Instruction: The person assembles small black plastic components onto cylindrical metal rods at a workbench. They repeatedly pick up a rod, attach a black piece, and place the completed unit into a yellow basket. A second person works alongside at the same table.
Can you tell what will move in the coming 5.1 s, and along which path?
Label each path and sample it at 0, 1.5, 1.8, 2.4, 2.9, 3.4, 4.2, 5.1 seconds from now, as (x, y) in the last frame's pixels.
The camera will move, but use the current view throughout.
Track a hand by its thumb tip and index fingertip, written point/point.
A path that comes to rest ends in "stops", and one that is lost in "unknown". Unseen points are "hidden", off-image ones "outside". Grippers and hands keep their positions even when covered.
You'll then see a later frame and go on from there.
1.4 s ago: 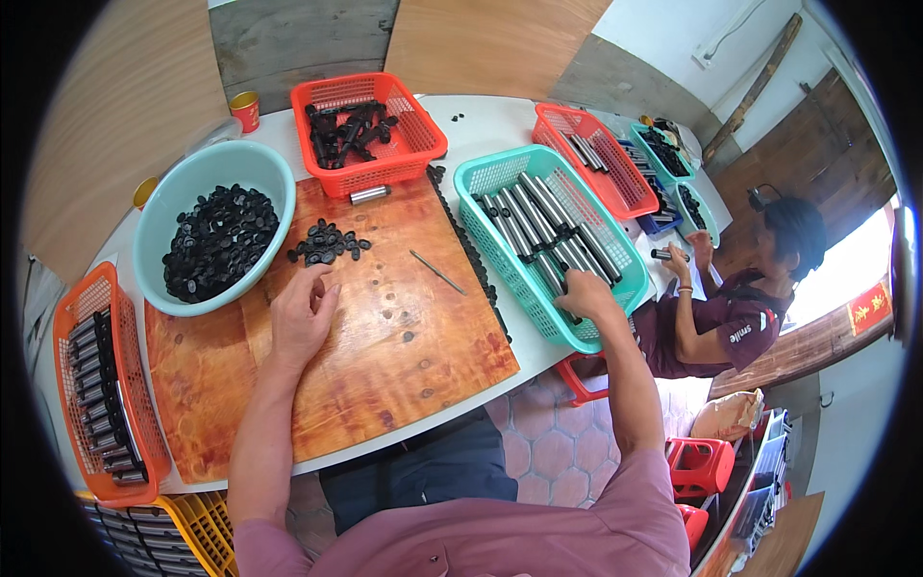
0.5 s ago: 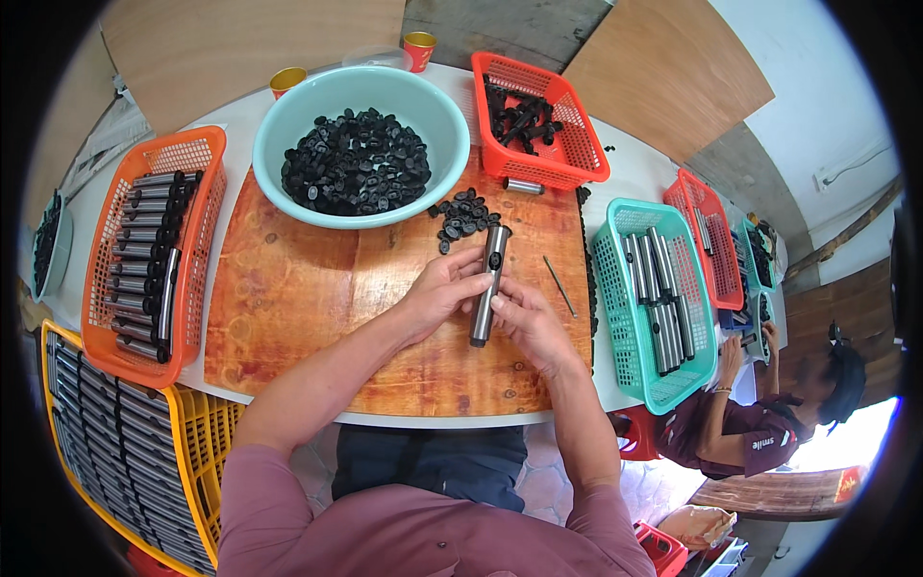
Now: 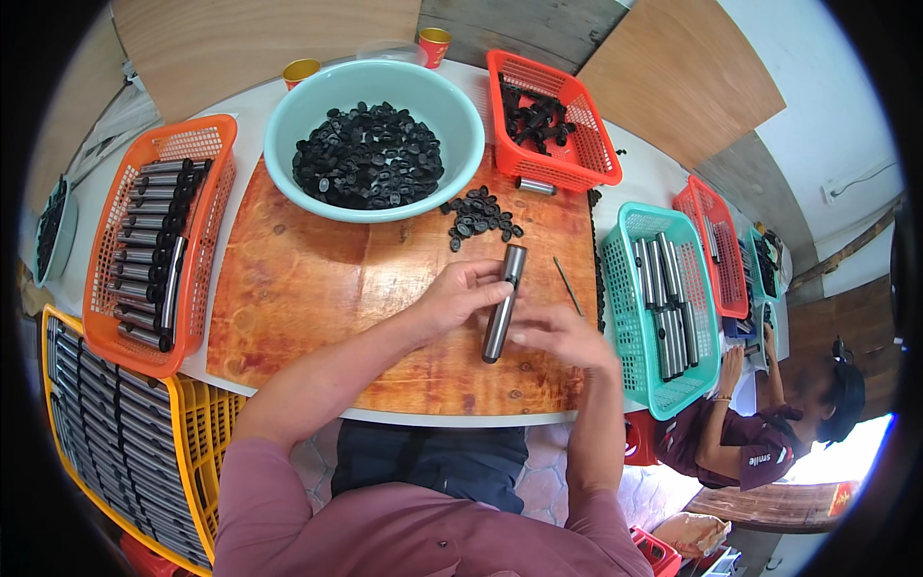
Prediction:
metal cylindrical rod with black fitting: (503, 303) (474, 272) (475, 272) (475, 272) (476, 273) (477, 273) (478, 276) (475, 283)
small black oval plastic cap: hidden (505, 244) (503, 248) (500, 258) (510, 252) (513, 257) (514, 249) (489, 266)
left hand: (509, 284)/(520, 276) (473, 254)/(489, 245) (473, 254)/(490, 245) (473, 256)/(491, 245) (474, 255)/(492, 244) stops
right hand: (518, 328)/(506, 316) (507, 257)/(514, 238) (507, 258)/(517, 242) (510, 259)/(507, 250) (516, 258)/(516, 243) (518, 262)/(527, 249) (515, 261)/(522, 247) (488, 272)/(500, 253)

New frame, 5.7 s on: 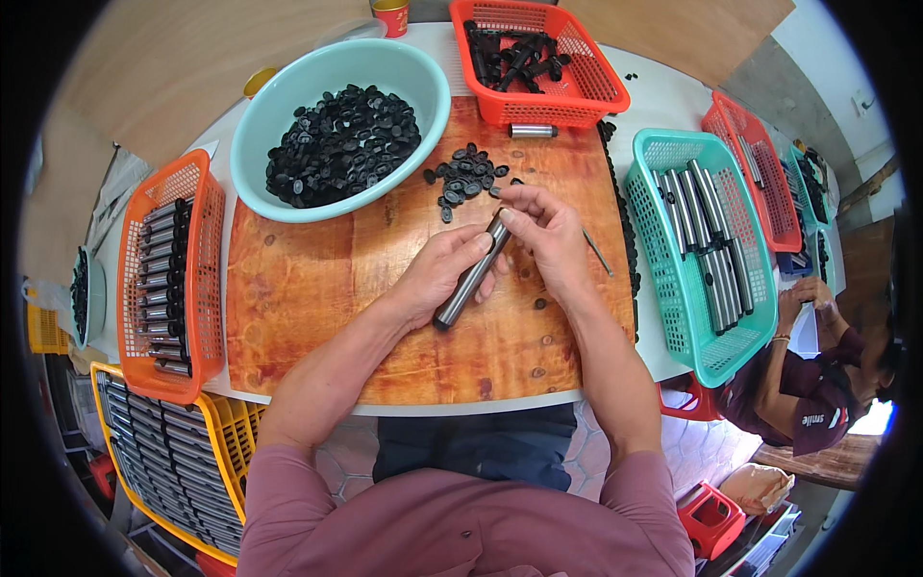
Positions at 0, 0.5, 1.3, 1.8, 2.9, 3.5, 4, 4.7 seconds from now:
metal cylindrical rod with black fitting: (472, 271) (477, 244) (468, 261) (472, 267) (469, 284) (391, 308) (142, 344) (175, 356)
left hand: (487, 235)/(500, 252) (482, 244)/(489, 233) (464, 276)/(477, 246) (472, 282)/(476, 249) (476, 295)/(474, 276) (411, 306)/(398, 260) (131, 328)/(110, 315) (148, 330)/(148, 329)
right hand: (503, 212)/(501, 195) (512, 204)/(507, 191) (497, 254)/(488, 237) (503, 267)/(498, 251) (481, 218)/(491, 212) (523, 182)/(525, 206) (505, 194)/(507, 213) (490, 205)/(496, 215)

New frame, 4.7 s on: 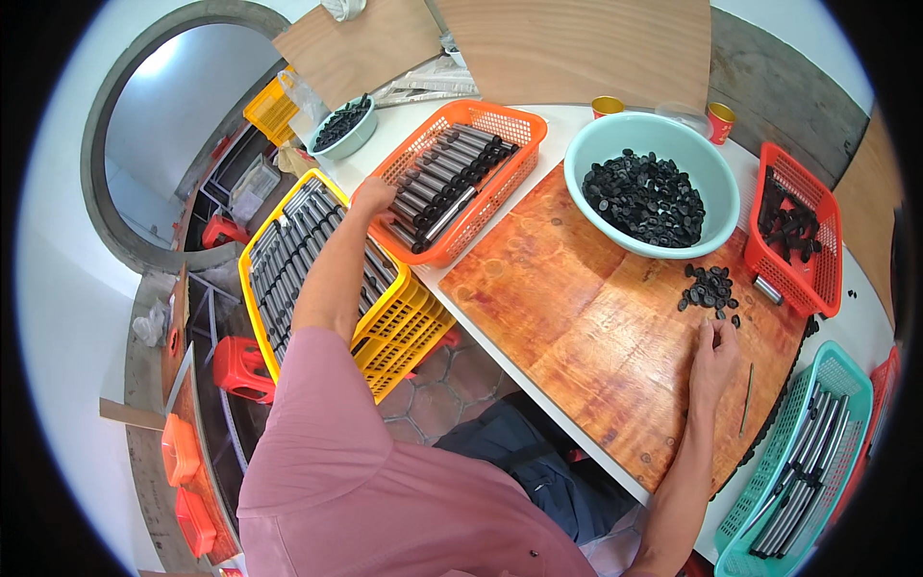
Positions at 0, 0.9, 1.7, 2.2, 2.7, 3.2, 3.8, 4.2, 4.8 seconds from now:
metal cylindrical rod with black fitting: hidden hidden (810, 422) (810, 422) (818, 426) (730, 339) (671, 375) (689, 316) (697, 321)
small black oval plastic cap: hidden hidden hidden hidden hidden hidden (727, 324) (720, 333) (708, 347)
left hand: (392, 193)/(391, 192) (495, 198)/(475, 194) (688, 321)/(697, 311) (691, 329)/(698, 326) (693, 335)/(700, 332) (703, 347)/(722, 331) (693, 406)/(690, 422) (699, 315)/(716, 328) (692, 318)/(708, 318)
right hand: (709, 322)/(707, 332) (705, 325)/(703, 331) (786, 365)/(791, 366) (797, 442)/(798, 443) (804, 444)/(810, 454) (712, 390)/(725, 393) (726, 328)/(734, 321) (711, 345)/(724, 338) (706, 358)/(716, 343)

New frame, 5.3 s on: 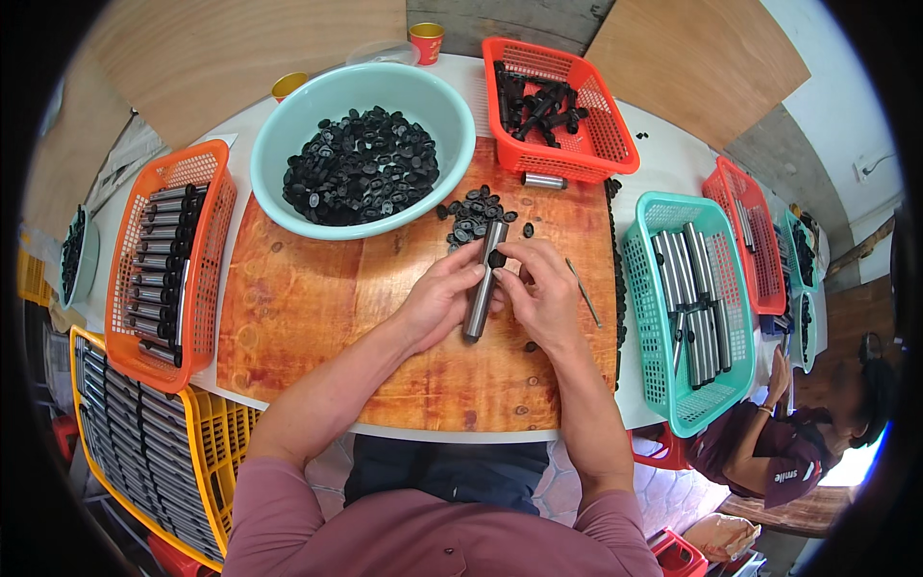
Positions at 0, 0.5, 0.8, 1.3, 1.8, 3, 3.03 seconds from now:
metal cylindrical rod with black fitting: (485, 280) (483, 284) (477, 293) (482, 306) (500, 287) (483, 312) (482, 313)
left hand: (481, 264)/(500, 244) (480, 260)/(501, 249) (477, 254)/(501, 262) (487, 269)/(502, 287) (488, 280)/(497, 278) (464, 319)/(472, 290) (465, 319)/(472, 291)
right hand: (501, 272)/(505, 248) (503, 273)/(502, 249) (507, 268)/(516, 235) (510, 260)/(501, 247) (520, 253)/(513, 229) (502, 307)/(497, 291) (502, 307)/(497, 292)

